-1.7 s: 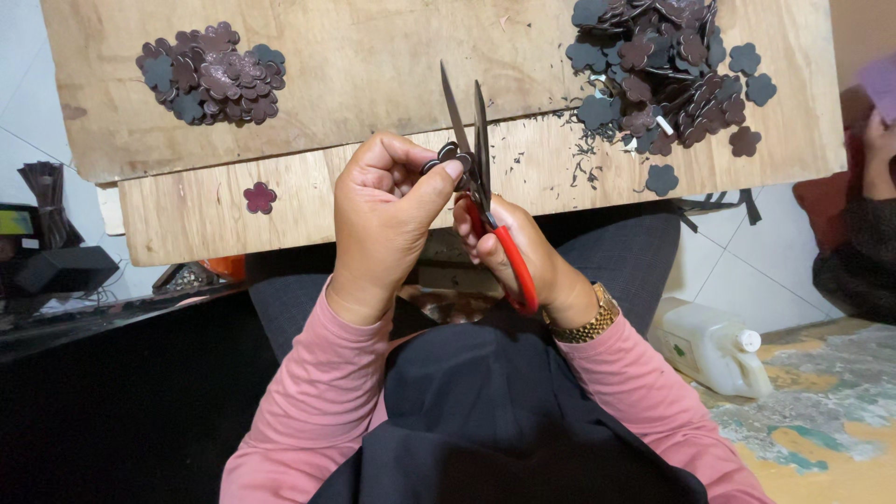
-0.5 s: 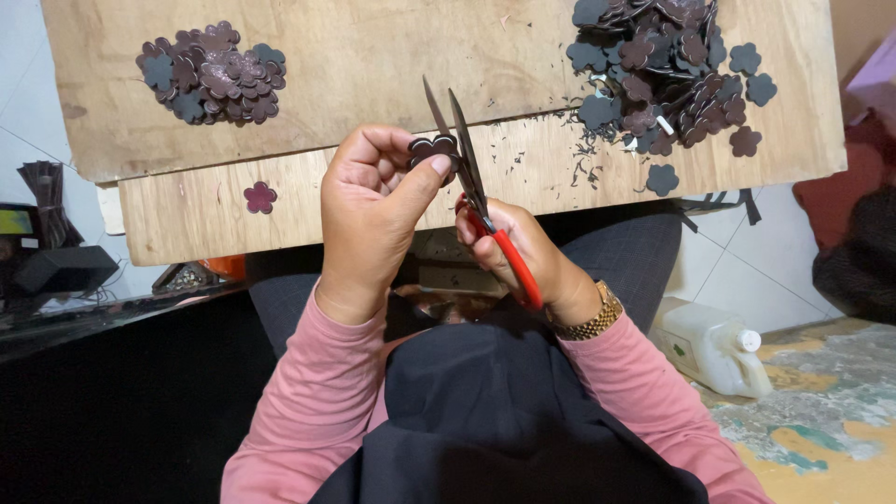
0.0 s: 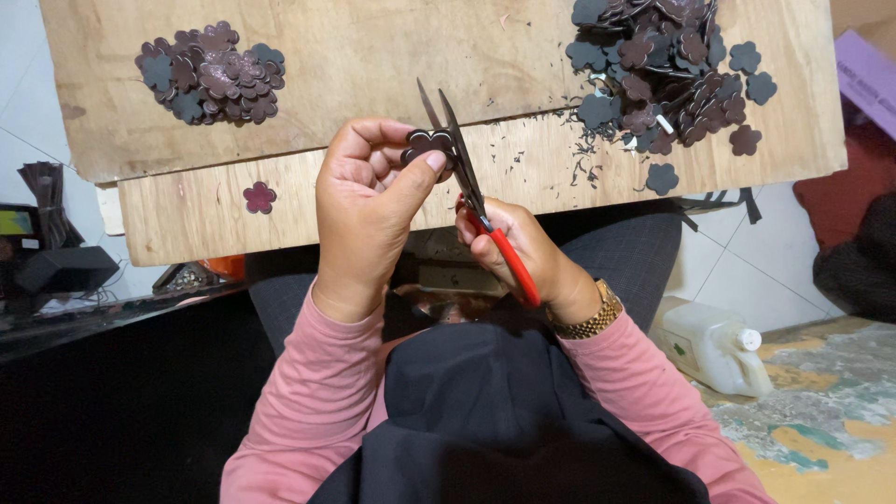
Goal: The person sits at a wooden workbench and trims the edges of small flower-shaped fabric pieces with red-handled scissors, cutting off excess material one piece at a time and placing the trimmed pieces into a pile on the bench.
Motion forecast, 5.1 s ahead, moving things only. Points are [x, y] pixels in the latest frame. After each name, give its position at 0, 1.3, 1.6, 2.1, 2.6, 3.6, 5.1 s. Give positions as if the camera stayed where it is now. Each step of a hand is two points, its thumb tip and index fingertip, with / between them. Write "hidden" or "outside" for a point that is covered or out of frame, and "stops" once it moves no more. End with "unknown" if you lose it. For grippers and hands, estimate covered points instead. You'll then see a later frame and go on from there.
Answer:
dark brown flower-shaped fabric piece: [428, 153] [442, 161] [467, 183] [468, 180] [472, 178] [440, 163] [432, 183]
left hand: [432, 157]/[411, 133] [441, 159]/[433, 140] [464, 178]/[460, 163] [465, 170]/[463, 164] [470, 169]/[467, 162] [449, 163]/[448, 131] [443, 187]/[413, 139]
right hand: [478, 244]/[463, 238] [493, 246]/[452, 228] [495, 242]/[454, 221] [496, 253]/[454, 221] [494, 247]/[453, 217] [488, 248]/[452, 208] [472, 262]/[473, 248]

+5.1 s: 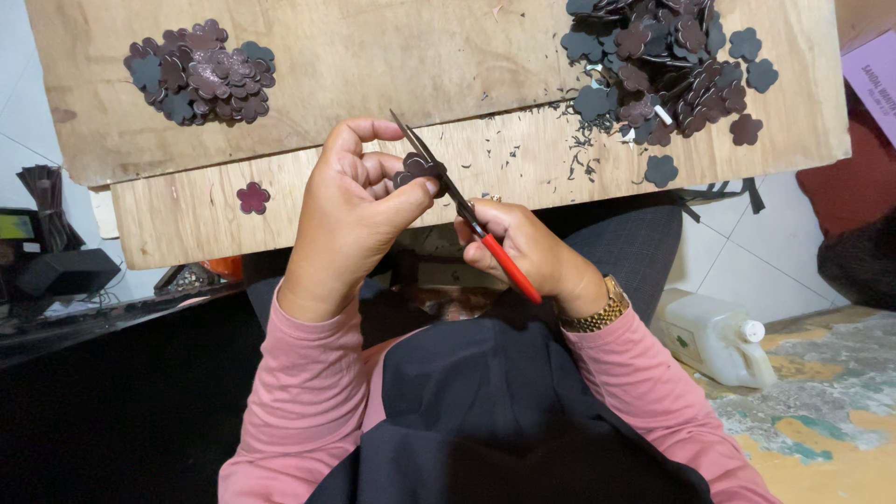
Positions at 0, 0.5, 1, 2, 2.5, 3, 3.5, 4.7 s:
red-handled scissors: [466, 213] [482, 202] [477, 204] [485, 203] [490, 201] [491, 199] [485, 203] [484, 202]
dark brown flower-shaped fabric piece: [420, 176] [423, 164] [444, 181] [464, 177] [473, 175] [475, 171] [465, 171] [467, 170]
left hand: [430, 180]/[400, 132] [424, 165]/[418, 146] [454, 176]/[437, 164] [470, 170]/[454, 167] [473, 170]/[460, 168] [476, 165]/[462, 165] [466, 167]/[453, 161] [469, 164]/[454, 160]
right hand: [463, 257]/[466, 243] [493, 243]/[450, 213] [483, 248]/[448, 223] [487, 250]/[452, 214] [495, 252]/[452, 217] [490, 245]/[458, 219] [488, 253]/[458, 224] [492, 245]/[457, 231]

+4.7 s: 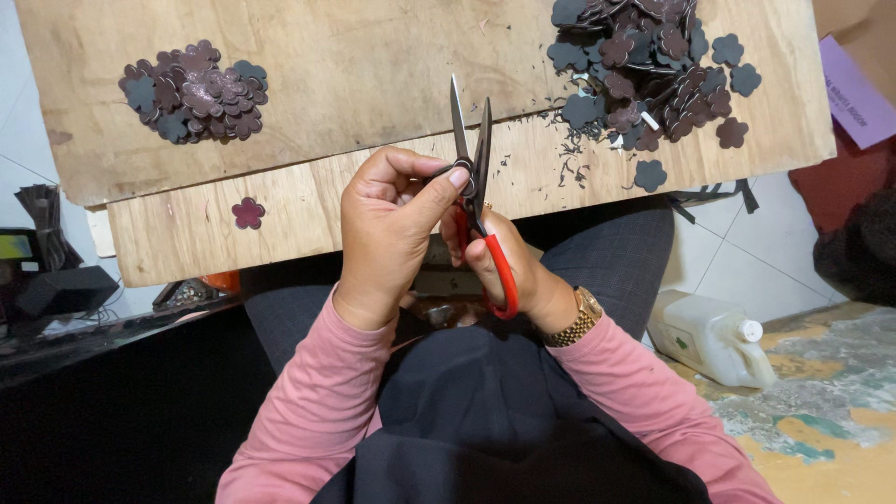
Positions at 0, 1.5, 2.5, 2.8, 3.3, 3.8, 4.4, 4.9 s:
dark brown flower-shaped fabric piece: [455, 179] [430, 167] [447, 178] [451, 181] [444, 176] [433, 173] [443, 174] [445, 173]
left hand: [457, 174]/[442, 171] [437, 175]/[412, 136] [451, 179]/[441, 172] [453, 180]/[446, 175] [449, 175]/[437, 170] [433, 173]/[419, 175] [445, 173]/[431, 175] [449, 172]/[435, 174]
right hand: [481, 252]/[449, 238] [468, 252]/[450, 249] [482, 263]/[446, 238] [484, 260]/[447, 240] [478, 254]/[443, 234] [471, 269]/[437, 240] [471, 271]/[444, 232] [477, 253]/[446, 233]

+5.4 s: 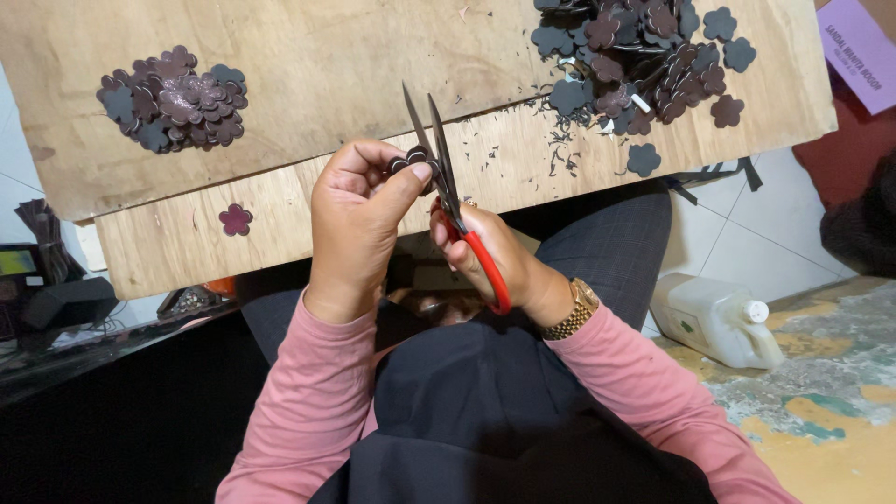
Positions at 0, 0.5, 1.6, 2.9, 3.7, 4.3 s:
red-handled scissors: [452, 209] [451, 211] [442, 213] [452, 228] [464, 223] [465, 222]
dark brown flower-shaped fabric piece: [413, 169] [408, 167] [399, 151] [414, 189] [443, 198] [448, 200]
left hand: [420, 170]/[405, 161] [412, 168]/[400, 155] [393, 162]/[376, 138] [406, 185]/[401, 173] [434, 197]/[414, 192] [439, 194]/[419, 193]
right hand: [457, 254]/[439, 241] [455, 254]/[443, 250] [441, 255]/[445, 251] [448, 285]/[430, 233] [462, 277]/[430, 226] [465, 271]/[436, 233]

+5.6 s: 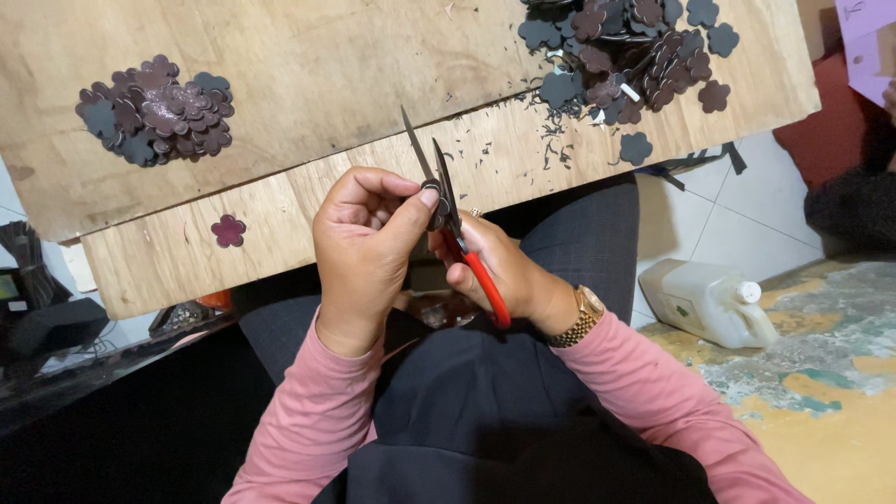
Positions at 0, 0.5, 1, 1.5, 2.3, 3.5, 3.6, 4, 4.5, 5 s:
dark brown flower-shaped fabric piece: [431, 203] [437, 205] [434, 200] [415, 211] [412, 206] [425, 201] [425, 201] [418, 203] [407, 206] [399, 198]
left hand: [428, 193]/[410, 188] [432, 198]/[414, 196] [428, 198]/[413, 188] [415, 204]/[390, 167] [417, 202]/[390, 176] [426, 196]/[391, 174] [426, 196]/[391, 174] [421, 198]/[386, 173] [413, 200]/[376, 170] [410, 204]/[376, 165]
right hand: [454, 279]/[432, 240] [460, 279]/[431, 246] [466, 272]/[430, 245] [459, 283]/[432, 257] [461, 279]/[428, 257] [463, 275]/[436, 255] [463, 276]/[436, 258] [461, 275]/[441, 259] [460, 277]/[452, 268] [452, 272]/[451, 267]

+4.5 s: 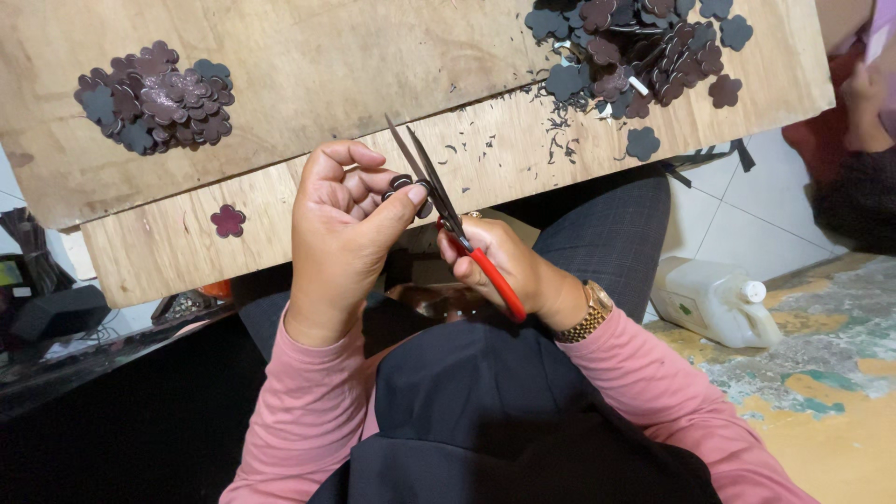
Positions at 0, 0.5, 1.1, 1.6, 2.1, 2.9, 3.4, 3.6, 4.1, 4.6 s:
dark brown flower-shaped fabric piece: [409, 196] [400, 189] [409, 170] [420, 179] [415, 180] [400, 175] [409, 181] [406, 182] [405, 182] [396, 178]
left hand: [415, 190]/[377, 159] [411, 194]/[377, 154] [415, 175]/[420, 176] [426, 184]/[428, 180] [421, 186]/[423, 177] [407, 182]/[410, 181] [415, 186]/[417, 187] [412, 190]/[415, 186] [409, 191]/[406, 187] [388, 179]/[400, 183]
right hand: [461, 270]/[453, 261] [453, 265]/[452, 260] [464, 264]/[447, 254] [468, 268]/[443, 246] [465, 264]/[450, 254] [465, 271]/[454, 261] [467, 269]/[455, 257] [466, 270]/[461, 260] [465, 269]/[459, 260] [484, 275]/[446, 256]

